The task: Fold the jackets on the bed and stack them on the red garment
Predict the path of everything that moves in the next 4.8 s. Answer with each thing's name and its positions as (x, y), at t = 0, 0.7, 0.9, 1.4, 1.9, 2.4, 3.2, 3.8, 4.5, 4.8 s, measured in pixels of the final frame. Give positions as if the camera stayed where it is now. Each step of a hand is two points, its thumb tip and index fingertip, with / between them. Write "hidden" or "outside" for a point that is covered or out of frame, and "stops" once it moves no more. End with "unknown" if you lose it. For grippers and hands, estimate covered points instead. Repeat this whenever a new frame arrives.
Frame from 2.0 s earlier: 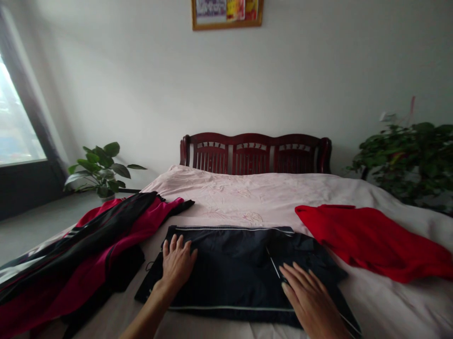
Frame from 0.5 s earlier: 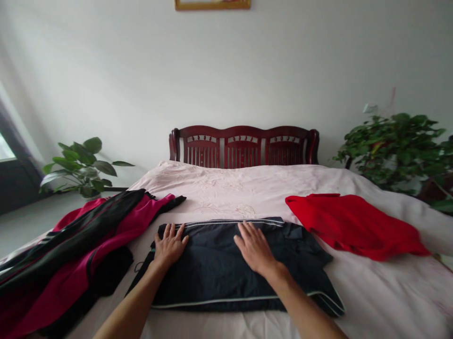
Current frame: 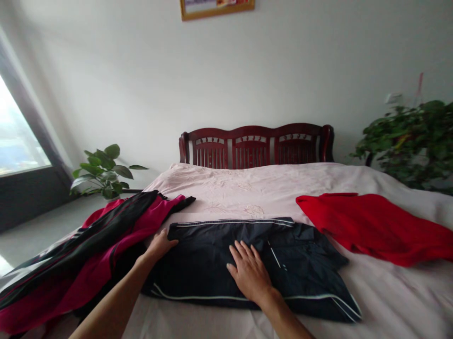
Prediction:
navy jacket with white piping: (248, 266) (253, 264) (264, 266) (260, 262) (270, 259) (274, 263) (270, 266) (242, 257) (252, 259) (245, 253)
left hand: (176, 240)/(168, 228) (196, 228)/(195, 216) (218, 227)/(215, 214) (217, 222)/(215, 215) (266, 263)/(255, 239) (265, 269)/(259, 247) (240, 245)/(236, 240) (231, 217)/(225, 208) (270, 268)/(260, 247) (266, 301)/(261, 265)
right hand: (228, 263)/(230, 245) (212, 232)/(211, 225) (215, 213)/(206, 220) (244, 229)/(242, 221) (276, 238)/(270, 222) (282, 243)/(282, 224) (257, 250)/(260, 235) unknown

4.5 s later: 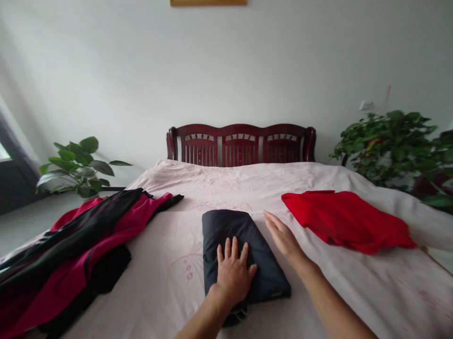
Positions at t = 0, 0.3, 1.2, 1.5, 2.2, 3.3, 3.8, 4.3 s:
navy jacket with white piping: (241, 256) (233, 251) (232, 259) (237, 257) (260, 255) (244, 267) (241, 250) (250, 250)
left hand: (257, 264)/(248, 244) (253, 297)/(249, 262) (221, 237)/(222, 236) unknown
right hand: (267, 221)/(262, 213) (244, 244)/(244, 231) (247, 240)/(246, 229) (253, 237)/(254, 225) (284, 228)/(271, 227) (250, 250)/(255, 233) (256, 244)/(254, 228) unknown

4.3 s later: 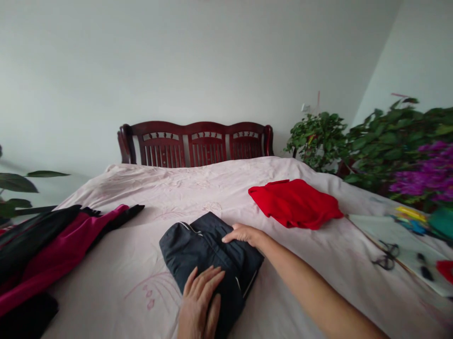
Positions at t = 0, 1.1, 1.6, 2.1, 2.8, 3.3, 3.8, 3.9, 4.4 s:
navy jacket with white piping: (211, 259) (294, 196) stops
pink and black jacket: (46, 252) (46, 252) (46, 252) (46, 252) (46, 252) outside (21, 289) (80, 286) (151, 284)
left hand: (214, 294)/(224, 275) (186, 263)/(183, 252) (188, 264)/(187, 252) (193, 273)/(198, 256) (123, 296)/(134, 276) outside (88, 242)/(98, 231) (152, 266)/(161, 245) (129, 290)/(128, 271)

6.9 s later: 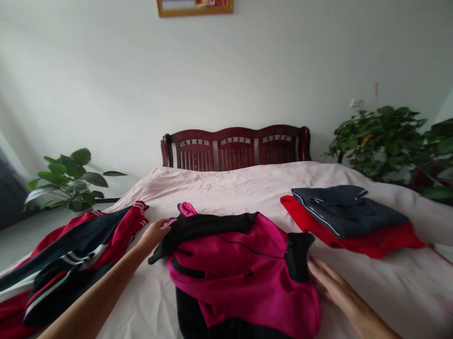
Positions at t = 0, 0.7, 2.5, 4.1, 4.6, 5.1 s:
pink and black jacket: (237, 268) (242, 260) (234, 262) (225, 267) (226, 269) (220, 266)
right hand: (307, 260)/(302, 256) (286, 234)/(283, 219) (258, 222)/(254, 216) outside (257, 227)/(253, 223) (265, 218)/(266, 218)

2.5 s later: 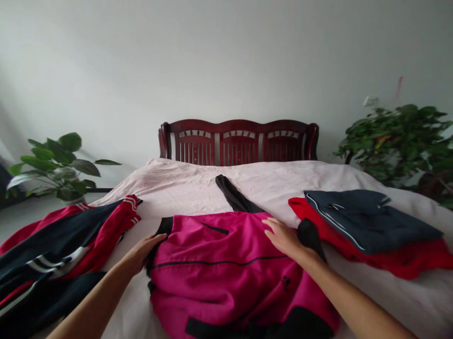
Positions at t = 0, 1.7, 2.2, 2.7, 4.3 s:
pink and black jacket: (237, 271) (228, 280) (228, 278) (220, 273) (223, 286)
left hand: (171, 234)/(170, 238) (126, 294)/(134, 273) unknown
right hand: (266, 227)/(261, 219) outside (267, 234)/(261, 228) (273, 221)/(273, 222) (290, 276)/(279, 262)

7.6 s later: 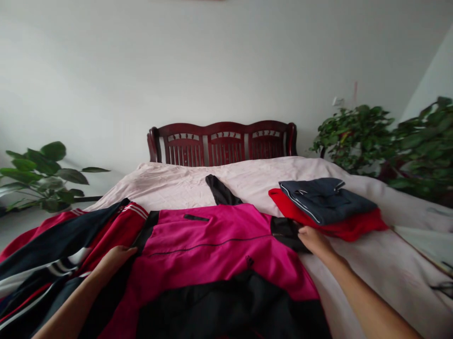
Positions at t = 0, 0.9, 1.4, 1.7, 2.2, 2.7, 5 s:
pink and black jacket: (216, 259) (215, 258) (217, 258) (217, 258) (217, 258) (217, 258) (207, 263)
right hand: (299, 232)/(296, 235) (300, 228)/(300, 228) (236, 279)/(224, 257) (241, 271)/(232, 250) (262, 246)/(262, 231) (262, 247)/(261, 232) (275, 298)/(273, 272)

